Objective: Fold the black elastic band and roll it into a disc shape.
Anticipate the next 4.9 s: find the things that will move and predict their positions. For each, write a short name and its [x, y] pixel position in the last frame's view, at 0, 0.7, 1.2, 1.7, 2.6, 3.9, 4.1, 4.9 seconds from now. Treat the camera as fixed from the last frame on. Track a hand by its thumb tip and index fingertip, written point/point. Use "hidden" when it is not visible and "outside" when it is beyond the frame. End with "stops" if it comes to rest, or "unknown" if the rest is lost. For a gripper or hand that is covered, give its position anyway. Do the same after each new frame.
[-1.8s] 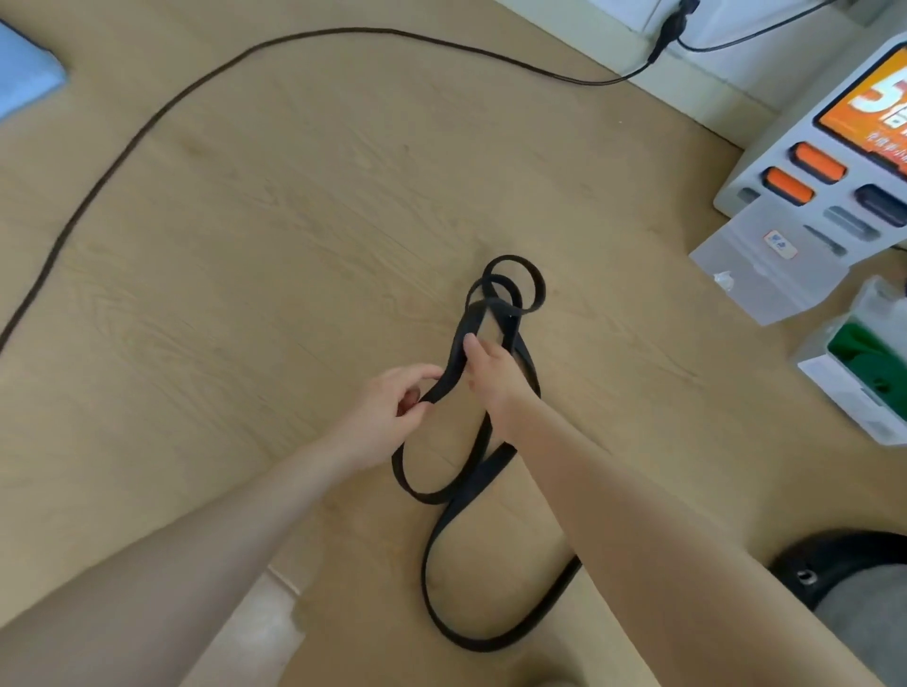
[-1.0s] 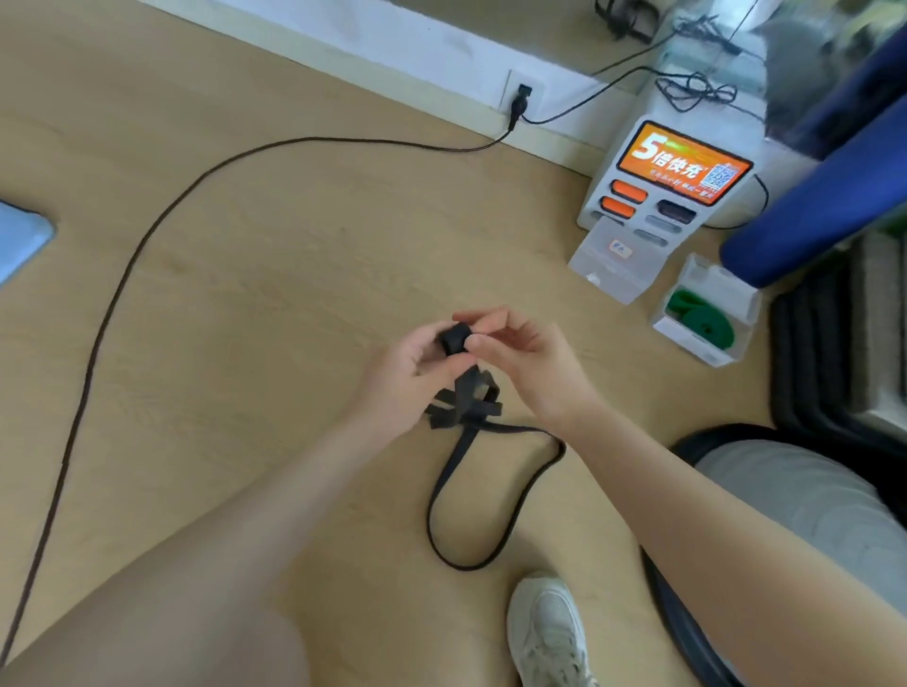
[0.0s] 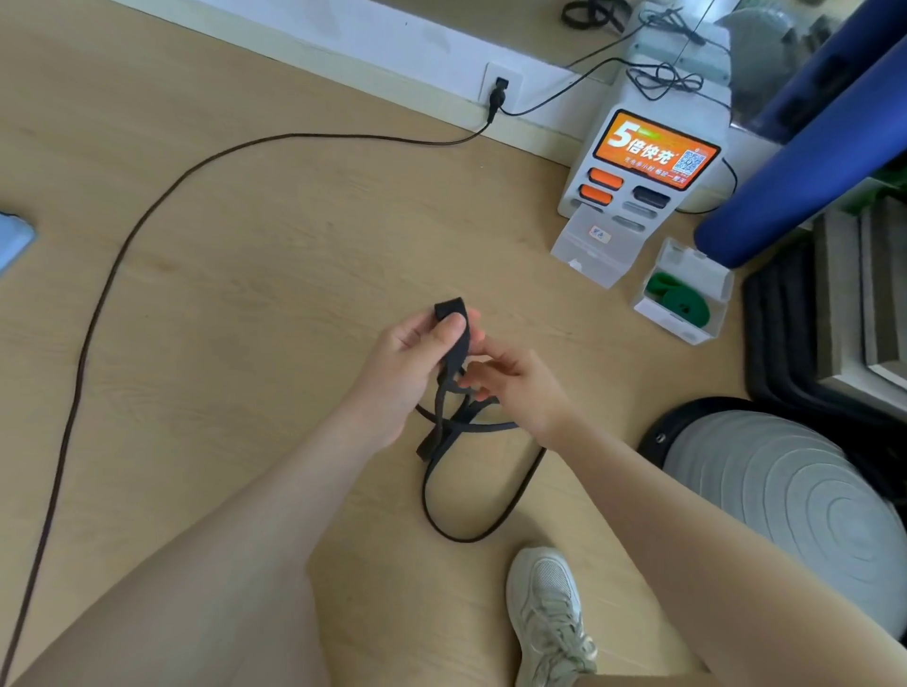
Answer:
black elastic band: [453, 404] [467, 392] [508, 323] hidden hidden hidden hidden hidden
left hand: [471, 315]/[483, 319] [463, 296]/[480, 300] [466, 193]/[496, 203] unknown
right hand: [472, 371]/[445, 359] [450, 414]/[451, 398] [495, 373]/[502, 361] unknown

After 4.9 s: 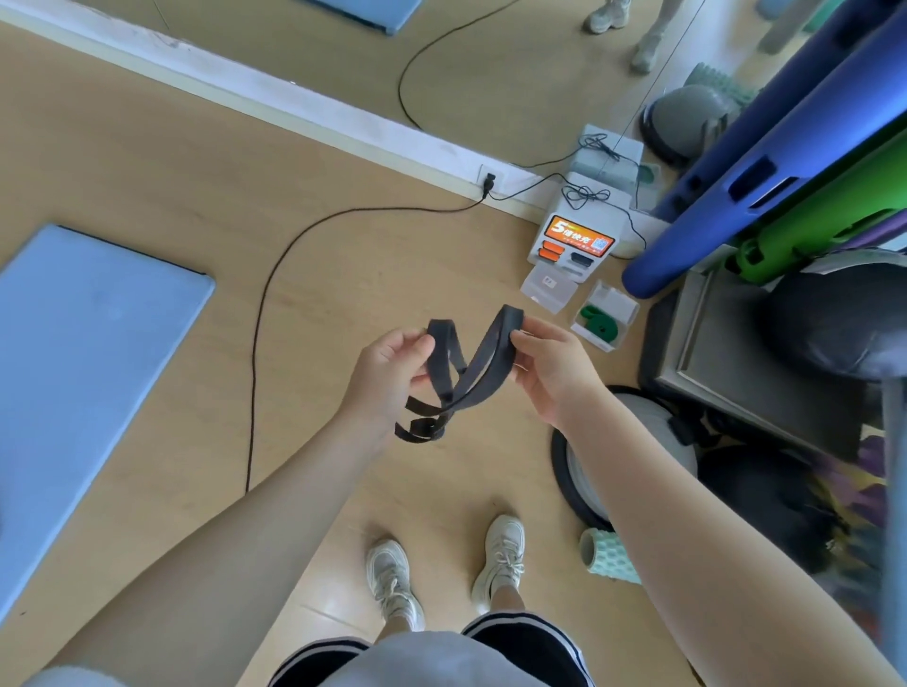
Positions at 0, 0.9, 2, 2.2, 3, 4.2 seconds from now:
black elastic band: [475, 380] [462, 348] [423, 329] [400, 323] [394, 348] [452, 404]
left hand: [431, 340]/[447, 345] [457, 378]/[472, 379] [378, 281]/[374, 276] [376, 286]/[371, 278] [342, 266]/[347, 265] [347, 348]/[345, 345]
right hand: [509, 340]/[497, 323] [487, 286]/[475, 287] [513, 425]/[493, 430] [462, 409]/[460, 406] [436, 461]/[437, 465] [598, 424]/[599, 415]

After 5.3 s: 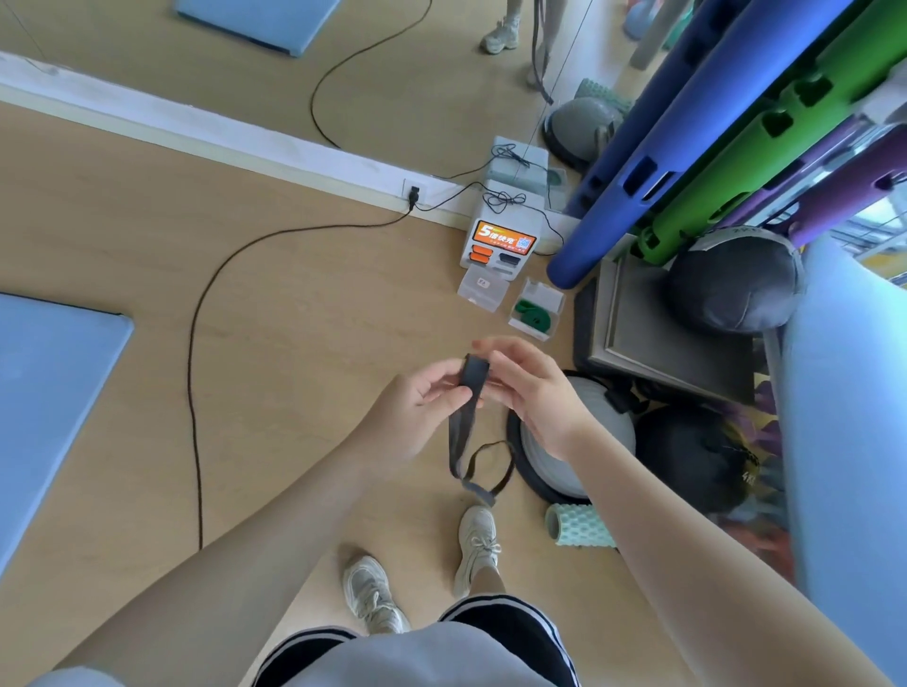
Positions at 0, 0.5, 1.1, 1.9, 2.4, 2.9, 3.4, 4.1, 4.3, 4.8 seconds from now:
black elastic band: [462, 418] [463, 371] [438, 243] [430, 262] [421, 363] [426, 398] [425, 407] [429, 416] stops
left hand: [467, 389]/[490, 374] [462, 283]/[480, 270] [427, 210]/[431, 211] [428, 285]/[424, 270] [443, 431]/[447, 429] [457, 494]/[453, 484] [455, 502]/[456, 500] [457, 507]/[457, 502] [454, 504]/[456, 502] [452, 501]/[446, 496]
right hand: [485, 356]/[471, 354] [461, 329]/[471, 270] [442, 157]/[448, 141] [472, 301]/[468, 280] [455, 442]/[457, 433] [460, 496]/[462, 487] [456, 508]/[461, 504] [458, 514]/[461, 512] [456, 511]/[465, 512] [450, 512]/[449, 503]

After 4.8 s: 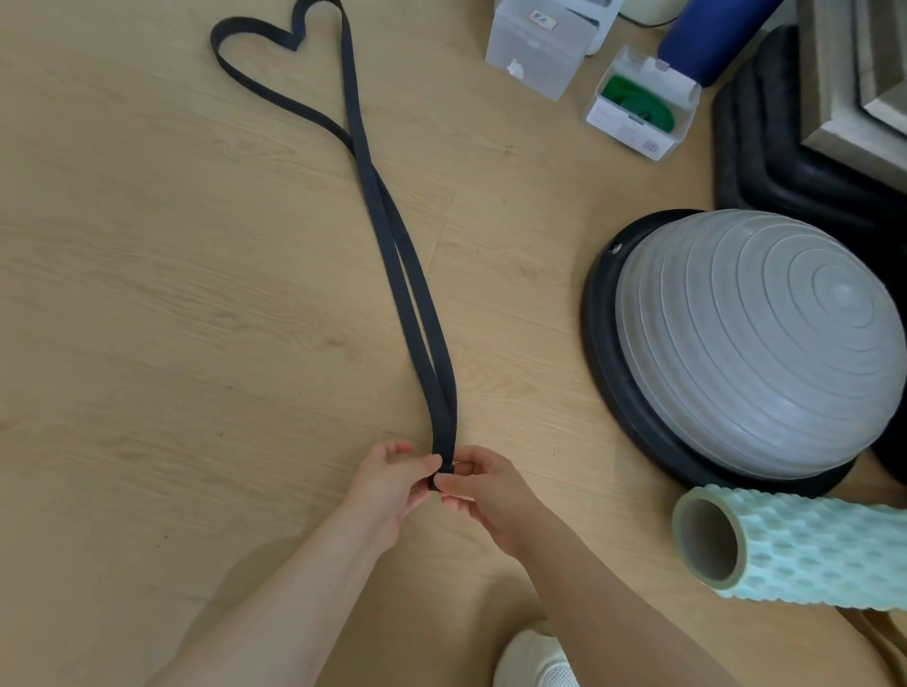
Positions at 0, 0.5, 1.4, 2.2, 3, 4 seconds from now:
black elastic band: [385, 227] [377, 203] [355, 168] [378, 218] [355, 234] [354, 261]
left hand: [440, 459]/[427, 446] [430, 395]/[450, 396] [411, 262]/[419, 264] [410, 314]/[417, 322] [376, 270]/[393, 310] [356, 291]/[343, 309]
right hand: [433, 487]/[434, 464] [441, 416]/[419, 405] [412, 268]/[419, 281] [409, 291]/[390, 305] [381, 318]/[366, 281] [368, 335]/[361, 301]

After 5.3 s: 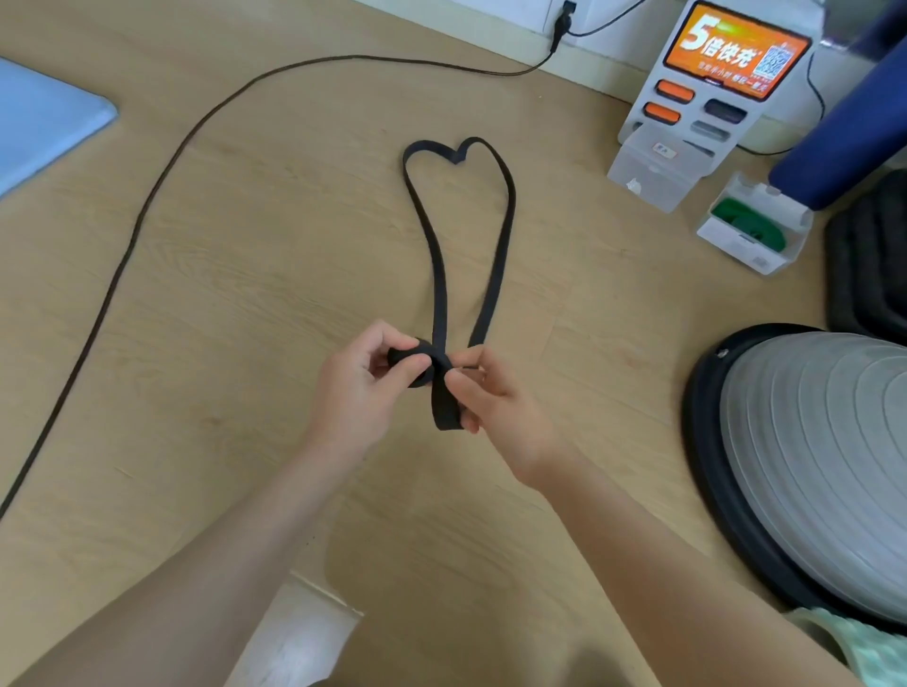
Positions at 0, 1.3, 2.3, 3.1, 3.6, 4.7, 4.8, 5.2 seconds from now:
black elastic band: [437, 357] [478, 382] [451, 348] [455, 366] [454, 367] [489, 405] [491, 403] [476, 366]
left hand: [422, 357]/[420, 354] [469, 410]/[463, 391] [442, 361]/[429, 350] [443, 371]/[457, 341] [443, 372]/[459, 349] [484, 414]/[494, 372] [484, 420]/[497, 387] [473, 376]/[471, 347]
right hand: [446, 375]/[439, 374] [474, 399]/[472, 370] [459, 353]/[450, 324] [474, 375]/[484, 350] [485, 362]/[480, 356] [493, 406]/[483, 357] [501, 402]/[502, 352] [493, 376]/[501, 351]

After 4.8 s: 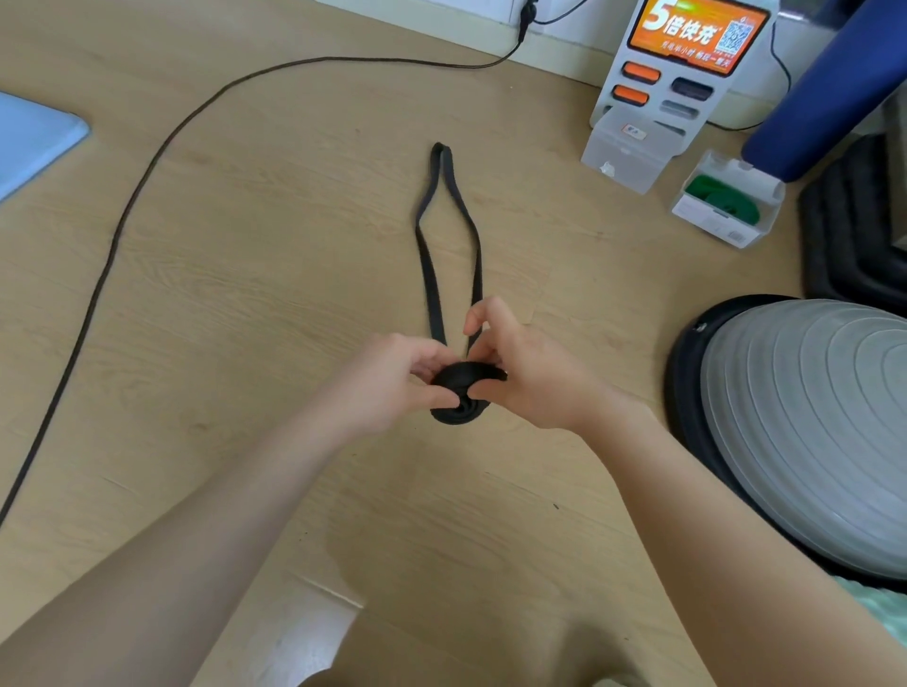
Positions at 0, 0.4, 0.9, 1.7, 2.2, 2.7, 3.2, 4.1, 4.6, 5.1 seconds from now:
black elastic band: [462, 385] [444, 350] [449, 346] [444, 345] [457, 361] [428, 335] [429, 321] [452, 391] [442, 369] [430, 351]
left hand: [456, 402]/[468, 370] [441, 360]/[438, 331] [449, 355]/[450, 325] [438, 351]/[432, 334] [454, 372]/[473, 344] [419, 337]/[430, 308] [414, 324]/[428, 305] [447, 383]/[460, 369] [431, 362]/[445, 336] [411, 340]/[416, 317]
right hand: [471, 384]/[468, 334] [461, 359]/[466, 334] [471, 361]/[475, 333] [455, 339]/[442, 313] [463, 361]/[467, 331] [470, 341]/[473, 329] [455, 321]/[450, 302] [460, 373]/[447, 356] [466, 369]/[478, 352] [451, 349]/[443, 316]

